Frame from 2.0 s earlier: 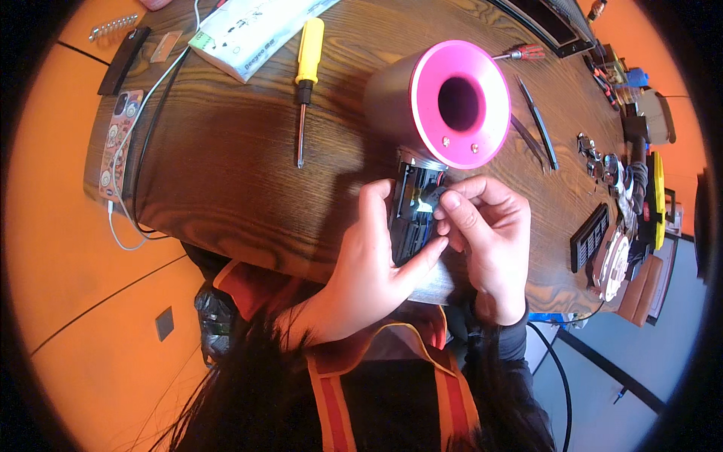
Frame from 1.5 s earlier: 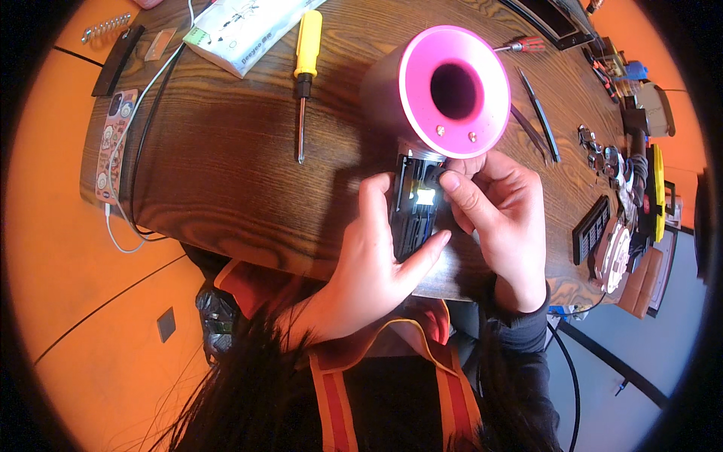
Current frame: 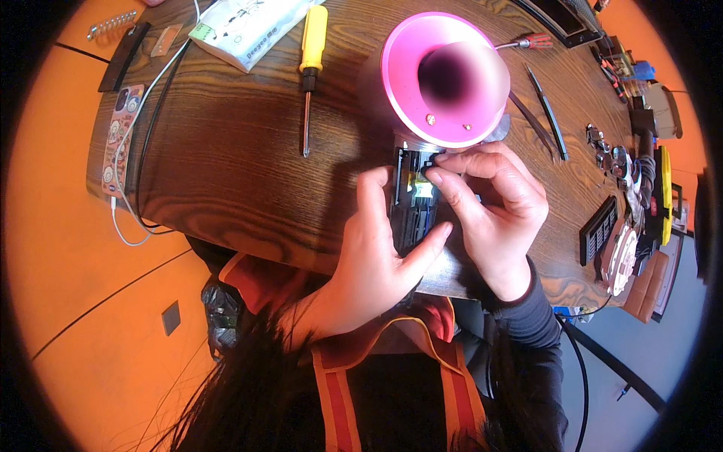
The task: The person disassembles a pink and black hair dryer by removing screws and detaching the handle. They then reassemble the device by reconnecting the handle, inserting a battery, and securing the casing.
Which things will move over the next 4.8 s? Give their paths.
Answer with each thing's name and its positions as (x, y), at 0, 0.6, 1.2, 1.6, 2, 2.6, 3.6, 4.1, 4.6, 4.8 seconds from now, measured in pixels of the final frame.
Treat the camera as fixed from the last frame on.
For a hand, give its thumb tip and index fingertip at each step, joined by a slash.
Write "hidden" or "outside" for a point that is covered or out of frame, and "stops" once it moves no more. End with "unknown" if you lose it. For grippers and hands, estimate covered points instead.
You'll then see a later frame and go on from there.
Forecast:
pink and black hair dryer: (420, 138) (424, 141) (425, 140) (425, 140) (425, 140) (425, 141) (426, 140) (425, 139) (390, 137) (414, 143)
small black switch button: (429, 169) (432, 164) (429, 168) (425, 176) (423, 186) (436, 205) (431, 167) (431, 166) (405, 164) (422, 171)
left hand: (445, 227)/(399, 172) (434, 232)/(407, 176) (444, 234)/(402, 173) (445, 234)/(404, 173) (442, 232)/(403, 172) (442, 232)/(402, 172) (440, 232)/(403, 171) (437, 231)/(404, 172) (426, 223)/(390, 168) (438, 230)/(395, 172)
right hand: (439, 172)/(444, 150) (449, 177)/(449, 181) (440, 182)/(448, 195) (430, 182)/(448, 183) (434, 202)/(437, 185) (442, 235)/(448, 207) (428, 167)/(453, 164) (430, 170)/(452, 166) (411, 180)/(423, 158) (423, 180)/(434, 165)

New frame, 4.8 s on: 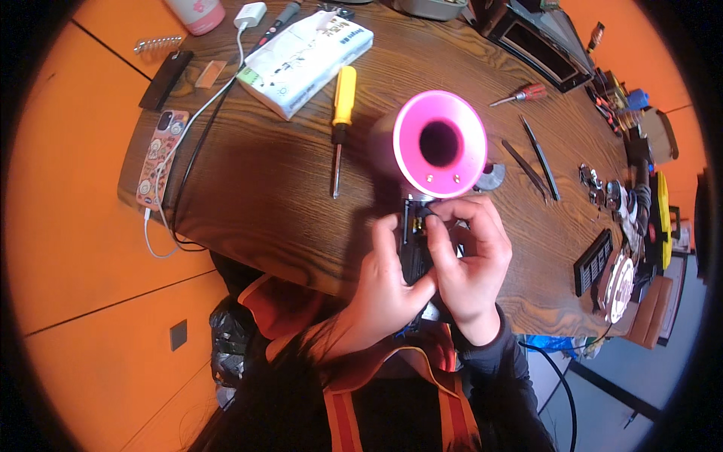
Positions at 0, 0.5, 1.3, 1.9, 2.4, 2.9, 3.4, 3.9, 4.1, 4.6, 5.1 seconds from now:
pink and black hair dryer: (423, 190) (395, 181) (403, 184) (424, 186) (425, 185) (423, 186) (422, 184) (422, 185) (421, 184) (402, 178) (394, 170)
small black switch button: (428, 214) (551, 222) (451, 226) (454, 225) (452, 230) (428, 214) (428, 208) (425, 209) (423, 209) (408, 203) (408, 203)
left hand: (441, 264)/(406, 214) (418, 251)/(393, 215) (419, 250)/(397, 215) (437, 258)/(404, 216) (438, 259)/(404, 217) (438, 258)/(403, 211) (438, 257)/(404, 209) (439, 257)/(403, 209) (437, 256)/(403, 210) (415, 235)/(402, 212) (400, 216)/(395, 205)
right hand: (429, 221)/(438, 208) (547, 230)/(556, 214) (455, 239)/(459, 224) (455, 232)/(465, 221) (452, 241)/(462, 228) (436, 218)/(433, 219) (436, 208)/(443, 226) (439, 206)/(452, 221) (429, 208)/(443, 222) (465, 294)/(469, 296) (481, 321)/(488, 318)

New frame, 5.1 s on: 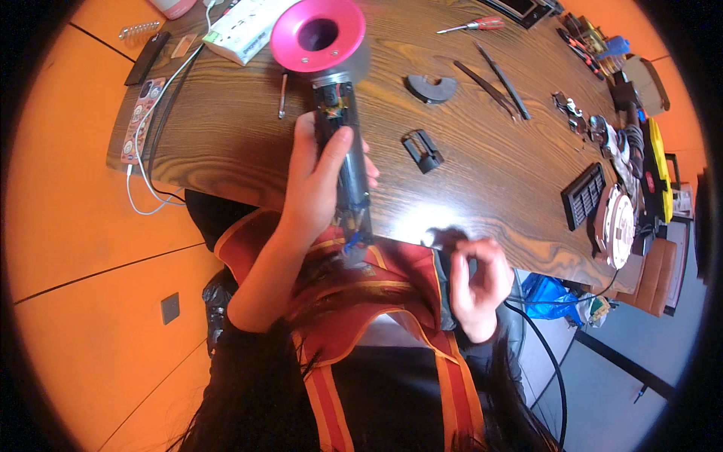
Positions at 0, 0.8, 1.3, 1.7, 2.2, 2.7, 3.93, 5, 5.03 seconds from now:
pink and black hair dryer: (332, 86) (334, 100) (333, 89) (337, 88) (341, 82) (356, 70) (369, 75) hidden hidden
gray power cord: hidden hidden hidden hidden hidden hidden (406, 267) (391, 269) (390, 267)
left hand: (341, 126)/(341, 123) (353, 120)/(347, 119) (354, 123)/(347, 117) (360, 132)/(347, 122) (361, 132)/(347, 118) (340, 119)/(339, 119) (326, 51)/(345, 73) (337, 40)/(352, 46) (342, 34)/(354, 38)
right hand: (454, 247)/(460, 241) (437, 172)/(425, 126) (470, 255)/(466, 248) (421, 227)/(416, 221) (406, 209)/(406, 206) (392, 199)/(394, 199) (346, 315)/(362, 302) (335, 316)/(351, 300) (339, 309)/(356, 294)

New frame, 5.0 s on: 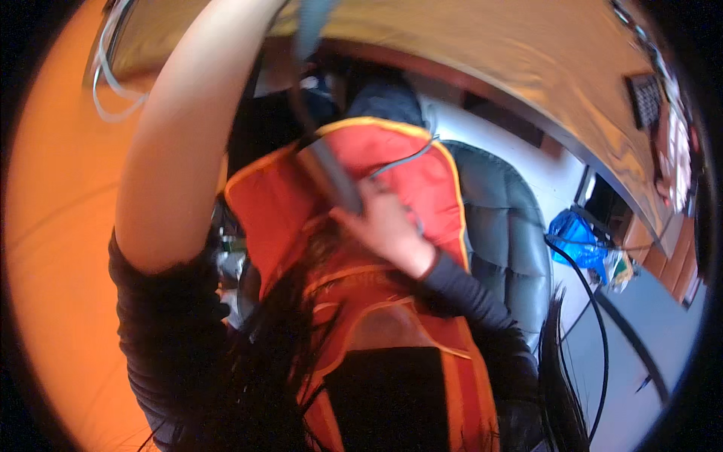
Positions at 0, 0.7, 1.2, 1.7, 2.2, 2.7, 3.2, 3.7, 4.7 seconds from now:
silver handle sleeve tube: (332, 176) (376, 121) (496, 198) (417, 251) (407, 154) (419, 107) outside hidden hidden
gray power cord: (404, 159) (363, 67) (395, 65) (318, 66) (332, 51) outside (429, 164) hidden (612, 7)
gray ribbed filter cap: hidden hidden hidden (567, 325) (549, 298) (525, 264) (492, 224) (644, 59) hidden
right hand: (337, 210)/(361, 193) (384, 159)/(408, 140) (492, 216)/(529, 203) (490, 285)/(482, 286) (420, 195)/(442, 168) (496, 146)/(443, 182) (570, 27)/(521, 57) (638, 65)/(561, 9) unknown

